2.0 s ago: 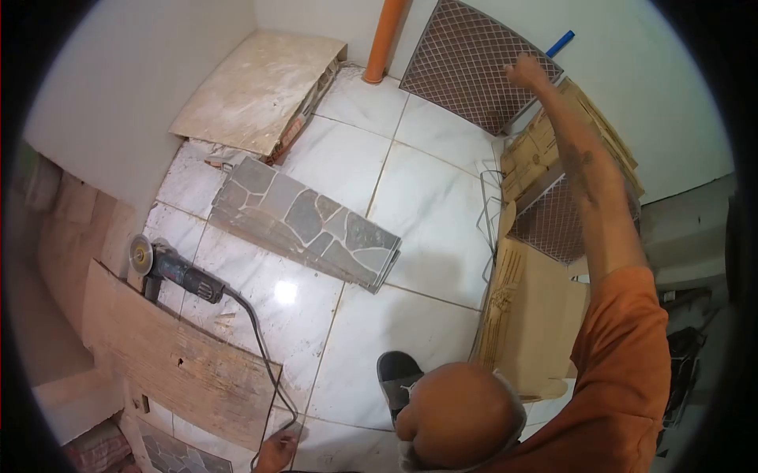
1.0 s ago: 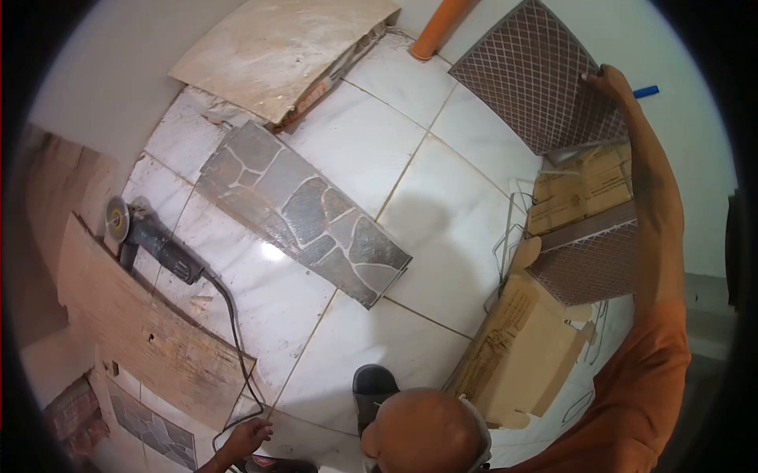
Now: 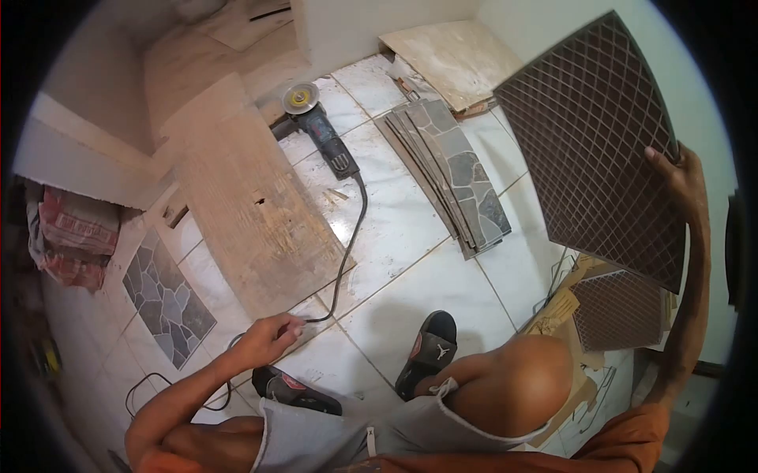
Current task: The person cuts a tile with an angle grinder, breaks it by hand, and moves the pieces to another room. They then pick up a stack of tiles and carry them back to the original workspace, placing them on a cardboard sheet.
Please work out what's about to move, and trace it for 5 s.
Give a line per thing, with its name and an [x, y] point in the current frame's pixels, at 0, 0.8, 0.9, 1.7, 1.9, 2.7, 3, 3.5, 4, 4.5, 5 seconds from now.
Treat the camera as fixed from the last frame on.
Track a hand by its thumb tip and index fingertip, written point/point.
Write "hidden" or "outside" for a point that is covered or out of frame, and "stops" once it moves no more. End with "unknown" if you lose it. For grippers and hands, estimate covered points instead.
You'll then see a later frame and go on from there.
square grey stone-pattern tile with brown back: [596, 154] [276, 251] [311, 300] [230, 325] [209, 309] [207, 246] [210, 231] [221, 220] [230, 227] [236, 211] [239, 203]
left hand: [297, 332]/[298, 327] [183, 276]/[193, 247] [166, 279]/[188, 254] [173, 336]/[174, 320] [148, 320]/[150, 306] [139, 246]/[146, 235] [136, 373]/[175, 343] [201, 320]/[216, 334] [164, 273]/[174, 291] [171, 239]/[177, 257] [176, 231]/[183, 244]
right hand: [650, 149]/[652, 145] [208, 247]/[234, 231] [199, 287]/[213, 269] [330, 259]/[352, 256] [296, 233]/[317, 231] [185, 95]/[182, 97] [228, 78]/[230, 98] [231, 77]/[234, 89] [263, 145]/[277, 148] [261, 136]/[276, 137] [250, 134]/[271, 137]

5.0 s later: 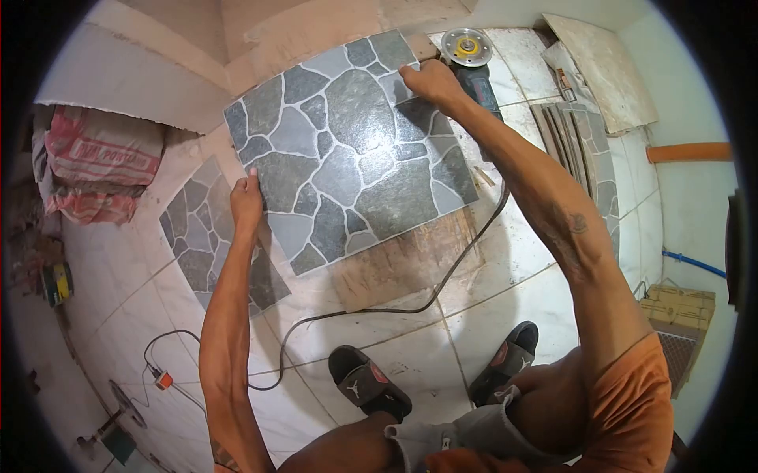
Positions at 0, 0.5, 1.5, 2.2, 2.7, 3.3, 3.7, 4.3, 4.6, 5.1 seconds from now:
corded angle grinder: [475, 82] [475, 82] [475, 82] [472, 88] [539, 96] [516, 185] [383, 237] [364, 186] [352, 147] [332, 89]
left hand: [253, 170]/[258, 188] [271, 217]/[259, 220] [310, 263]/[315, 265] [324, 285]/[329, 286] [324, 342]/[315, 330] [473, 221]/[433, 160] [339, 240]/[309, 204] [313, 185]/[291, 153] [350, 129]/[360, 129] [357, 74]/[349, 81]
right hand: [402, 68]/[422, 81] [478, 179]/[490, 185] [513, 150]/[517, 160] [466, 112]/[494, 101] [531, 111]/[544, 115] [551, 241]/[519, 226] [393, 296]/[398, 258] [371, 231]/[371, 222] [355, 186]/[356, 176] [339, 147]/[373, 127]

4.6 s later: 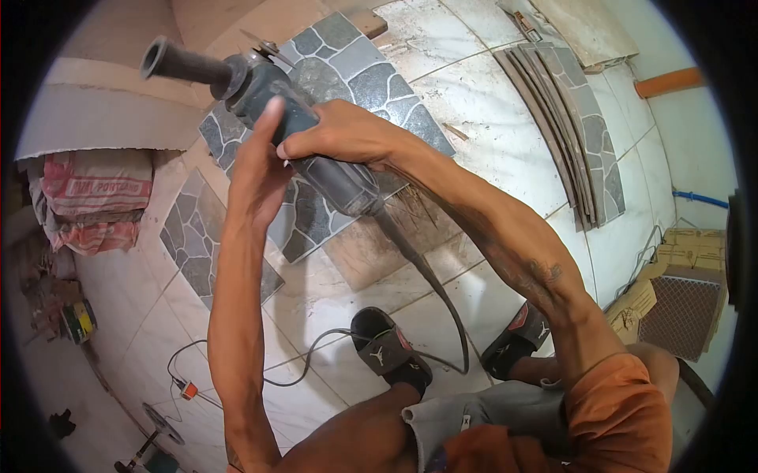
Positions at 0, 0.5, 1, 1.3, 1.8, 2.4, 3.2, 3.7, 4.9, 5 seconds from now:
corded angle grinder: [296, 124] [283, 75] [281, 65] [277, 62] stops
left hand: [274, 105]/[295, 105] [293, 59]/[292, 68] stops
right hand: [292, 155]/[303, 149] [291, 129]/[324, 104] [293, 110]/[318, 89] [286, 107]/[316, 89] [284, 107]/[315, 92] [286, 107]/[313, 95] [287, 110]/[316, 98] [284, 109]/[316, 98] [279, 108]/[315, 96] [278, 107]/[316, 95]

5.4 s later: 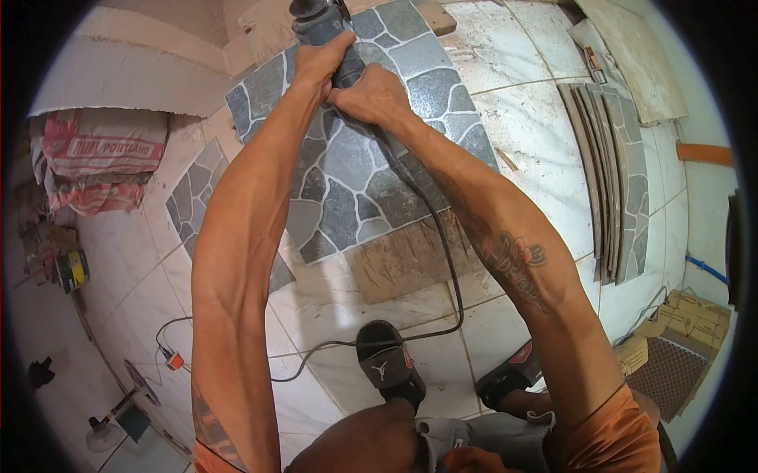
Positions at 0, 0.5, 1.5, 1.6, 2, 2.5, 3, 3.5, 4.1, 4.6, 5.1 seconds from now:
corded angle grinder: [332, 40] [332, 41] [336, 47] [336, 48] [338, 50] [338, 49] [341, 53] [345, 61] [349, 67] [349, 68] [353, 77]
left hand: [352, 37]/[344, 51] [353, 39]/[345, 51] [356, 45]/[349, 57] [357, 46]/[348, 58] [358, 49]/[351, 61] [359, 46]/[350, 58] [362, 53]/[355, 62] [367, 60]/[359, 70] [368, 68]/[361, 77] [371, 68]/[363, 78] [374, 75]/[368, 85]
right hand: [325, 94]/[369, 88] [327, 95]/[367, 92] [331, 102]/[370, 97] [331, 103]/[372, 98] [331, 109]/[374, 101] [336, 105]/[375, 100] [336, 112]/[378, 107] [349, 122]/[384, 113] [351, 129]/[387, 118] [355, 132]/[387, 121] [360, 141]/[392, 127]

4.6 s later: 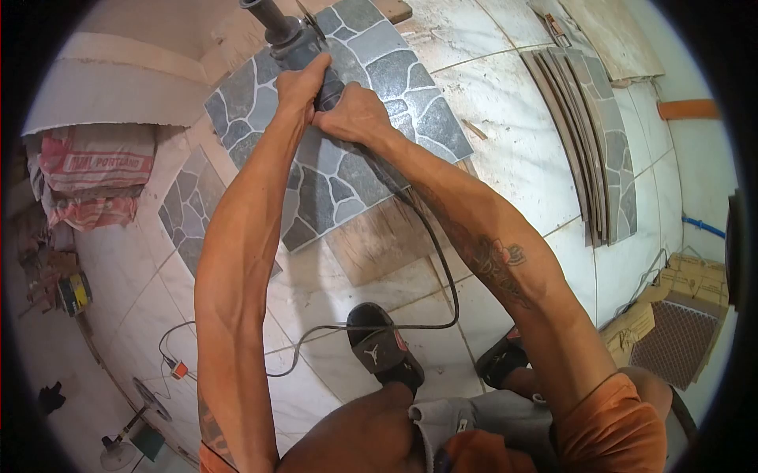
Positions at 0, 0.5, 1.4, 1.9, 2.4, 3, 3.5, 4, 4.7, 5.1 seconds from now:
corded angle grinder: [308, 61] [313, 69] [319, 77] [323, 82] [328, 86] [333, 92] [337, 99] [340, 105] [344, 113] [347, 118]
left hand: [328, 59]/[324, 70] [332, 65]/[329, 75] [338, 75]/[336, 86] [343, 80]/[340, 91] [347, 86]/[344, 98] [352, 92]/[349, 102] [356, 99]/[354, 110] [360, 105]/[358, 116] [366, 112]/[363, 123] [368, 118]/[366, 129]
right hand: [318, 117]/[350, 105] [323, 125]/[354, 111] [329, 134]/[361, 123] [334, 141]/[365, 129] [342, 148]/[370, 135] [346, 156]/[376, 140] [343, 164]/[381, 147] [344, 171]/[383, 152] [350, 178]/[388, 160] [358, 186]/[391, 166]

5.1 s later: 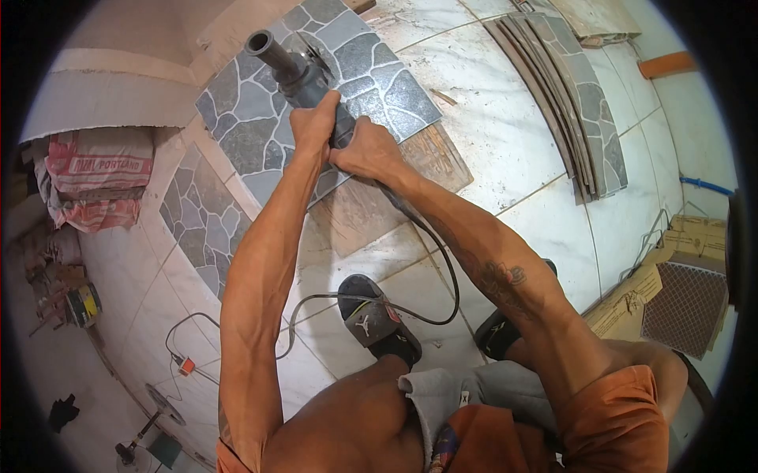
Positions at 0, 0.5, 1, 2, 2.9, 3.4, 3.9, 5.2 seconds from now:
corded angle grinder: [316, 96] [321, 101] [324, 105] [333, 118] [340, 129] [344, 136] [352, 145] [366, 165]
left hand: [336, 94]/[336, 105] [341, 99]/[340, 109] [343, 104]/[343, 114] [353, 117]/[352, 127] [360, 129]/[358, 138] [367, 136]/[364, 145] [373, 144]/[374, 158] [390, 164]/[388, 174]
right hand: [329, 153]/[362, 136] [332, 158]/[366, 141] [335, 164]/[370, 147] [342, 178]/[379, 161] [357, 192]/[386, 173] [368, 199]/[390, 176] [372, 209]/[397, 185] [380, 227]/[410, 206]

